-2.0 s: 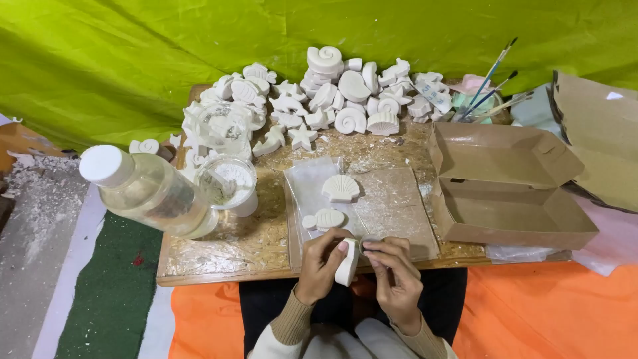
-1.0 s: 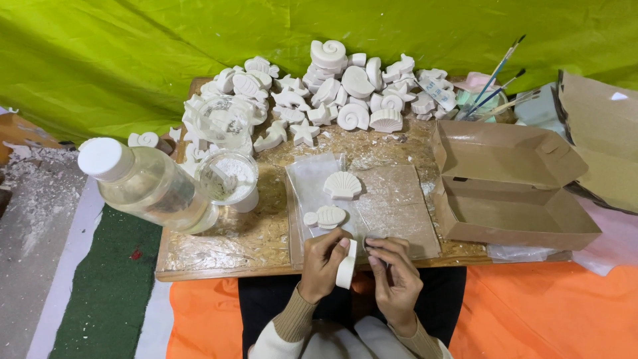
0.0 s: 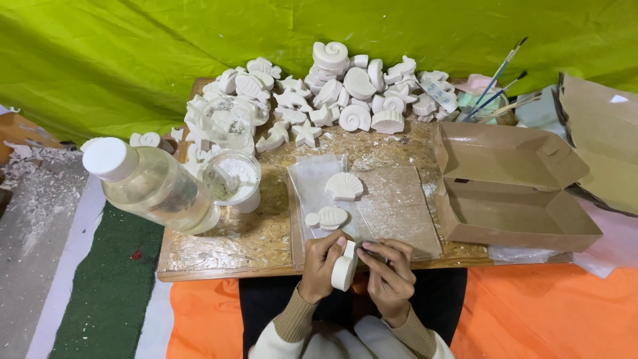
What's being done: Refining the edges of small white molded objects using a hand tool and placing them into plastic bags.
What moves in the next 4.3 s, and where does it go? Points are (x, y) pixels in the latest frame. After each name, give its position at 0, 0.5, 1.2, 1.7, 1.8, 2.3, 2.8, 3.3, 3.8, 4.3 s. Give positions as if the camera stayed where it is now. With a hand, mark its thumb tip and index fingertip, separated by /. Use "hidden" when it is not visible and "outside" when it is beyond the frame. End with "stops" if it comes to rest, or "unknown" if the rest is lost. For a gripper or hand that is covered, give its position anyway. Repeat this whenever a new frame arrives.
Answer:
sandpaper strip with blue lettering: (367, 249) (368, 246) (368, 250) (375, 254) (373, 260) (373, 253) (375, 251) (374, 261) (372, 255) (374, 249)
right hand: (365, 256)/(356, 253) (363, 251)/(356, 249) (365, 255)/(356, 252) (364, 260)/(359, 255) (361, 265)/(355, 262) (359, 258)/(355, 254) (362, 257)/(360, 252) (361, 269)/(355, 267) (359, 263)/(355, 261) (361, 260)/(360, 256)

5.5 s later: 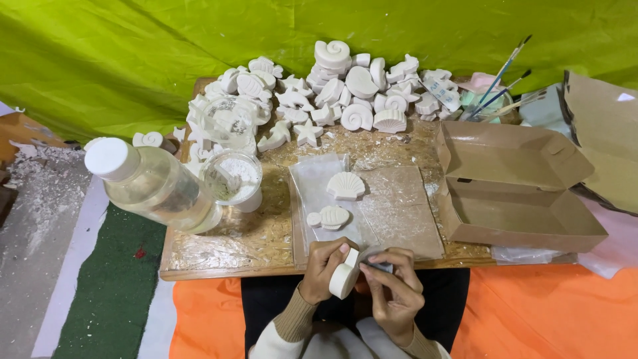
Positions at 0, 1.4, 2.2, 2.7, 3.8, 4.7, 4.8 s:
white plaster spiral shell: (345, 274) (353, 259) (353, 257) (354, 253) (353, 250) (353, 243) (353, 243)
sandpaper strip with blue lettering: (378, 264) (393, 255) (394, 245) (379, 213) stops
left hand: (348, 246)/(357, 258) (353, 243)/(355, 239) (354, 241)/(354, 238) (354, 238)/(356, 235) (350, 236)/(355, 231) (346, 230)/(349, 220) (346, 230)/(348, 220)
right hand: (363, 273)/(359, 270) (385, 265)/(382, 250) (386, 257)/(380, 246) (369, 249)/(375, 229) (375, 248)/(367, 238) (388, 240)/(369, 243) (365, 254)/(367, 235)

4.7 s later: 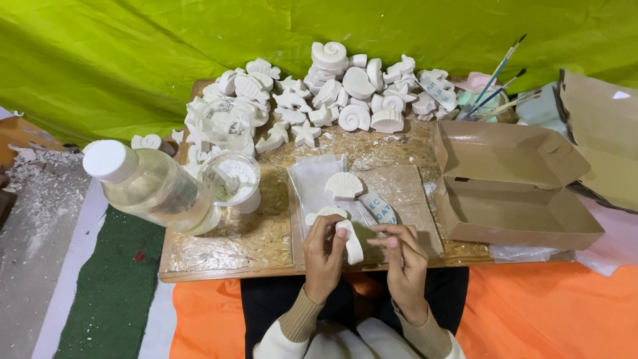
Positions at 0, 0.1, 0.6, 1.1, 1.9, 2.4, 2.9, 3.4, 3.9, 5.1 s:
white plaster spiral shell: (351, 242) (351, 242) (347, 241) (346, 242) (347, 242) (342, 240) (345, 240) (347, 245) (356, 239) (363, 229)
left hand: (344, 229)/(347, 219) (344, 229)/(346, 219) (341, 228)/(345, 219) (336, 226)/(342, 219) (334, 224)/(341, 224) (329, 224)/(341, 219) (331, 226)/(345, 218) (334, 230)/(349, 218) (361, 243)/(351, 217) (370, 259)/(349, 208)
right hand: (386, 239)/(367, 242) (363, 253)/(365, 234) (351, 252)/(357, 241) (364, 250)/(358, 245) (347, 268)/(358, 248) (388, 244)/(380, 253) (376, 260)/(364, 222) (371, 252)/(366, 212) (371, 253)/(376, 218) (374, 249)/(376, 217)

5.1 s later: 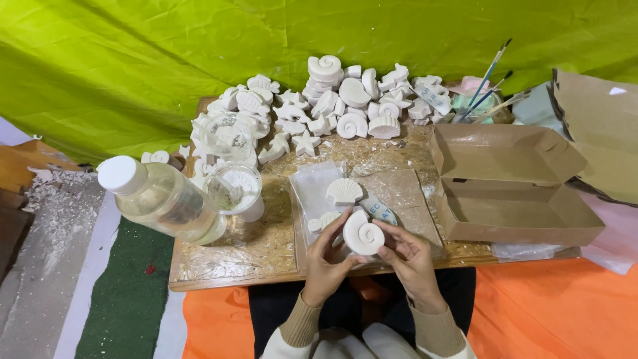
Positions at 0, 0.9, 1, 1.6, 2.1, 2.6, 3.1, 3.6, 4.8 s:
white plaster spiral shell: (363, 233) (367, 237) (366, 237) (363, 241) (362, 249) (370, 253) (370, 259) (371, 254) (361, 245)
left hand: (370, 263)/(348, 213) (371, 257)/(350, 223) (372, 258)/(353, 229) (371, 260)/(353, 220) (375, 267)/(351, 226) (377, 275)/(359, 232) (381, 285)/(368, 238) (381, 278)/(368, 233) (380, 259)/(346, 237)
right hand: (375, 253)/(375, 221) (384, 240)/(384, 213) (383, 240)/(383, 214) (365, 261)/(377, 229) (391, 259)/(388, 226) (403, 256)/(364, 229) (382, 276)/(367, 239) (383, 275)/(372, 265) (382, 248)/(378, 230)

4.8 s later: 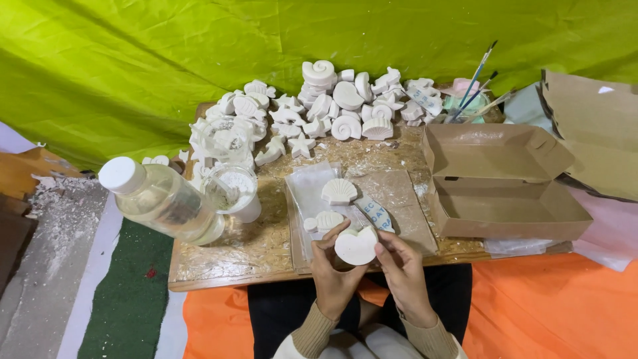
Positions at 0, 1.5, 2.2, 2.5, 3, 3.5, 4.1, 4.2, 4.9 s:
white plaster spiral shell: (356, 245) (353, 232) (369, 248) (367, 247) (380, 228) (368, 226) (357, 233) (352, 236) (349, 225)
left hand: (374, 258)/(341, 237) (362, 247)/(346, 216) (353, 248)/(363, 229) (354, 248)/(363, 235) (324, 225)/(322, 229) (342, 235)/(333, 207) (293, 185)/(291, 172) (300, 184)/(300, 180) (334, 158)/(318, 162)
right hand: (376, 249)/(373, 232) (367, 261)/(371, 227) (361, 275)/(385, 224) (360, 273)/(381, 221) (367, 248)/(398, 209) (351, 247)/(381, 205) (349, 254)/(362, 214) (347, 257)/(357, 219) (345, 242)/(358, 197)

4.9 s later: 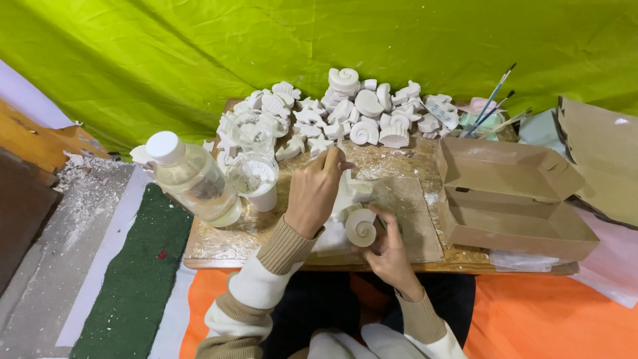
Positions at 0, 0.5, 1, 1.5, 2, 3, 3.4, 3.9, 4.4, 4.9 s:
white plaster spiral shell: (361, 227) (370, 222) (419, 221) (394, 200) (387, 204) (389, 201) (384, 203) (381, 216) (378, 217) (383, 211)
clear plastic bag: (342, 201) (354, 185) (361, 233) (361, 253) (359, 257) (365, 256) (369, 251) (380, 266) (366, 266) (372, 253)
left hand: (353, 161)/(338, 163) (365, 155)/(354, 148) (362, 176)/(358, 176) (374, 226)/(365, 205) (377, 230)/(365, 199) (374, 229)/(370, 226) (377, 225)/(369, 219) (382, 213)/(372, 212) (376, 200)/(366, 201) (379, 223)/(377, 231)
right hand: (355, 244)/(371, 202) (355, 239)/(377, 204) (409, 247)/(436, 201) (400, 202)/(408, 172) (392, 201)/(393, 179) (392, 196)/(399, 176) (391, 198)/(400, 183) (380, 211)/(379, 193) (379, 218)/(380, 185) (384, 202)/(384, 185)

